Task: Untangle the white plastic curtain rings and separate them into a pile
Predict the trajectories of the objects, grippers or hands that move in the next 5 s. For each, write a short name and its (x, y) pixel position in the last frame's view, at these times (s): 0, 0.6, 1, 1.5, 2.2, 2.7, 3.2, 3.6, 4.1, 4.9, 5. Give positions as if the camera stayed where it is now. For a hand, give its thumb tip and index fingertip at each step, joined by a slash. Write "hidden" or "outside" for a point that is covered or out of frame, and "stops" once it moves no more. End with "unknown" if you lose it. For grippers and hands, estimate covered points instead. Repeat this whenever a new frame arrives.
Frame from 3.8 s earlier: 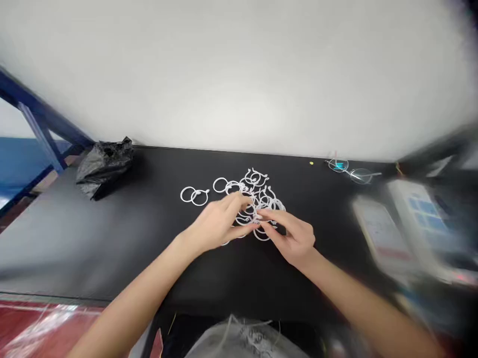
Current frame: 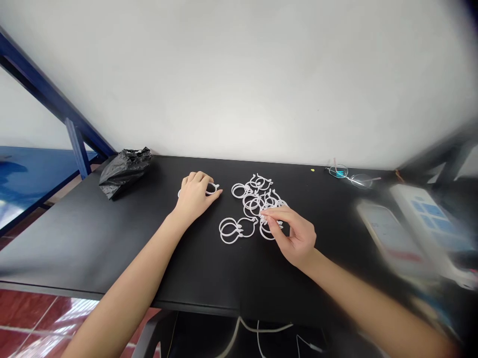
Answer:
white plastic curtain ring: (228, 228) (228, 226) (237, 212) (251, 211) (250, 210) (251, 209) (232, 192) (215, 202) (210, 203) stops
white plastic curtain ring: (229, 234) (229, 234) (229, 234) (229, 234) (229, 234) (229, 234) (229, 234) (229, 234) (229, 234) (241, 222) (244, 219)
left hand: (220, 189)/(214, 185) (230, 239)/(239, 216) (242, 226)/(246, 206) (258, 225)/(257, 202) (257, 223)/(256, 200) (257, 222)/(257, 201) (237, 196)/(238, 180) (221, 203)/(212, 195) (217, 198)/(217, 194) (243, 231)/(249, 216) (247, 228)/(252, 213)
right hand: (271, 220)/(265, 220) (271, 221)/(265, 221) (266, 222)/(261, 216) (267, 217)/(262, 214) (271, 220)/(264, 216) (268, 221)/(264, 212) (270, 219)/(264, 215) (271, 219)/(262, 218) (272, 221)/(263, 219) (263, 227)/(258, 212) (262, 226)/(256, 213)

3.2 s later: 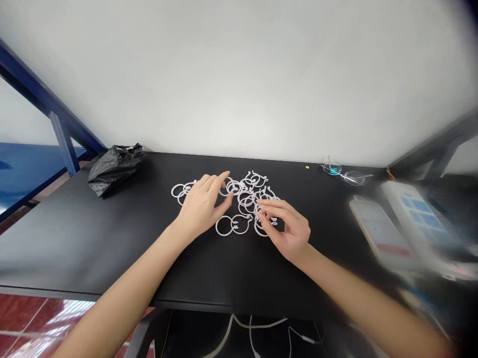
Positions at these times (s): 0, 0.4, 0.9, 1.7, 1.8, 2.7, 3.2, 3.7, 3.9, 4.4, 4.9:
white plastic curtain ring: (226, 188) (209, 199) (205, 199) stops
white plastic curtain ring: (224, 226) (224, 226) (224, 226) (235, 219) (237, 216) (236, 222) (239, 219) (232, 198) (206, 190) (204, 189) (195, 194)
left hand: (231, 192)/(233, 176) (216, 200)/(207, 192) (211, 195)/(212, 191) (237, 227)/(243, 212) (241, 224)/(247, 209) (255, 231)/(248, 215) (257, 232)/(250, 209) (241, 205)/(243, 193) (215, 185)/(211, 179) (214, 184)/(209, 180) (237, 205)/(240, 200)
right hand: (264, 215)/(258, 211) (265, 215)/(256, 214) (266, 217)/(257, 215) (257, 223)/(252, 208) (256, 222)/(250, 209) (256, 228)/(248, 224) (259, 221)/(260, 203) (269, 218)/(271, 195) (271, 216)/(272, 195) (274, 214)/(273, 195) (270, 215)/(266, 201)

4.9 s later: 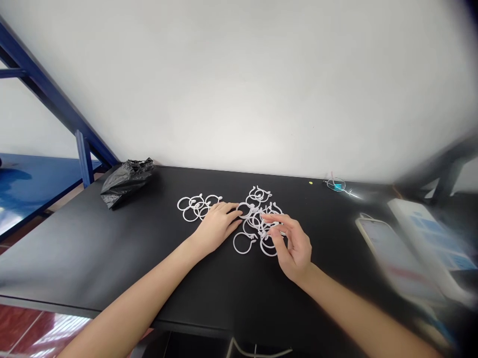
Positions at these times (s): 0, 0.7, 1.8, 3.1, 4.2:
white plastic curtain ring: (243, 210) (250, 222) (247, 233) (211, 200) (199, 205)
left hand: (240, 220)/(243, 215) (249, 217)/(247, 224) (256, 241)/(253, 226) (216, 197)/(213, 189) (245, 223)/(243, 226)
right hand: (274, 232)/(269, 217) (264, 231)/(260, 221) (264, 238)/(261, 239) (266, 236)/(259, 231) (245, 253)/(241, 257)

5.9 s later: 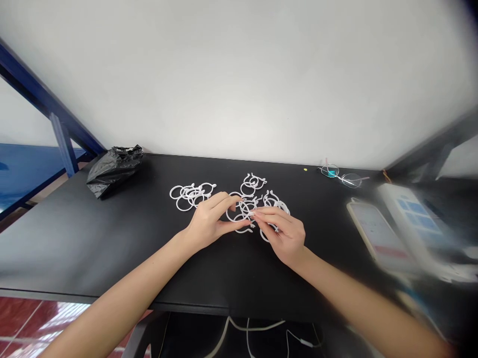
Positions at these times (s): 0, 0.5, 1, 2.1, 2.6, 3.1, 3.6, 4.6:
white plastic curtain ring: (240, 212) (228, 199) (205, 192) hidden hidden hidden hidden hidden
white plastic curtain ring: (235, 200) (235, 200) (235, 200) (237, 200) (245, 202) (247, 207) stops
left hand: (249, 221)/(244, 203) (236, 203)/(238, 183) (213, 189)/(210, 179) (236, 208)/(236, 210) (241, 214)/(243, 213) (242, 216)/(246, 214) (249, 220)/(252, 205) (248, 218)/(248, 201)
right hand: (259, 218)/(251, 218) (257, 219)/(255, 210) (259, 219)/(254, 213) (258, 219)/(253, 215) (260, 212)/(259, 199) (261, 208)/(256, 203) (262, 213)/(257, 208) (265, 212)/(259, 208)

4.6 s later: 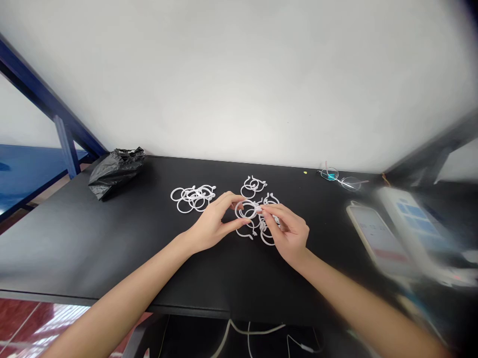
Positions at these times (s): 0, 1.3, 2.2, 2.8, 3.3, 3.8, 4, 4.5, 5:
white plastic curtain ring: (249, 210) (222, 195) (203, 193) (203, 193) hidden hidden hidden hidden hidden
white plastic curtain ring: hidden (247, 211) (247, 211) (246, 214) (244, 217) (247, 218) (248, 214) (248, 211) (240, 220)
left hand: (249, 220)/(248, 204) (226, 201)/(222, 192) (238, 217)/(237, 206) (246, 230)/(247, 228) (244, 226)/(248, 228) (243, 226)/(248, 229) (244, 221)/(250, 221) (240, 218)/(244, 224) (251, 228)/(252, 211)
right hand: (266, 215)/(259, 211) (260, 216)/(255, 211) (264, 219)/(255, 216) (265, 217)/(256, 216) (266, 217)/(257, 216) (266, 217)/(258, 216) (264, 215)/(260, 202) (259, 214)/(255, 206) (256, 222)/(250, 220)

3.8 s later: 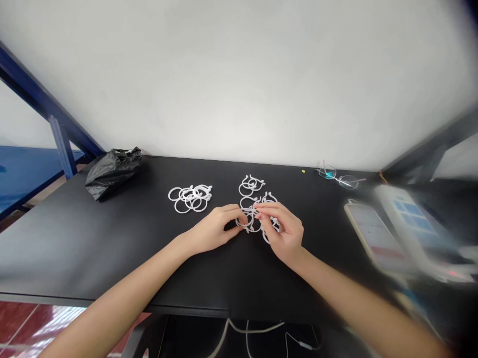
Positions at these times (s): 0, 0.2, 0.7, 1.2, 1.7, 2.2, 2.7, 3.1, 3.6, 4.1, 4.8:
white plastic curtain ring: (245, 217) (245, 213) (246, 210) (238, 219) (235, 220) (237, 219) (214, 199) (214, 200) (220, 198) stops
white plastic curtain ring: (242, 225) (242, 225) (242, 225) (242, 225) (242, 225) (242, 225) (242, 225) (244, 220) (246, 220) (246, 211) (238, 213)
left hand: (242, 225)/(247, 228) (242, 220)/(248, 220) (238, 217)/(242, 223) (250, 227)/(250, 210) (249, 223)/(243, 220) (249, 224)/(246, 217) (220, 201)/(220, 193) (220, 200)/(222, 194) (237, 219)/(244, 219) (244, 213)/(247, 216) (238, 202)/(246, 217)
right hand: (264, 216)/(256, 214) (262, 214)/(258, 200) (257, 213)/(253, 204) (254, 221)/(248, 219) (251, 223)/(247, 222) (251, 222)/(250, 214) (257, 218)/(252, 211) (246, 222)/(246, 220) (245, 224)/(243, 228) (256, 215)/(251, 212) (252, 216)/(253, 201)

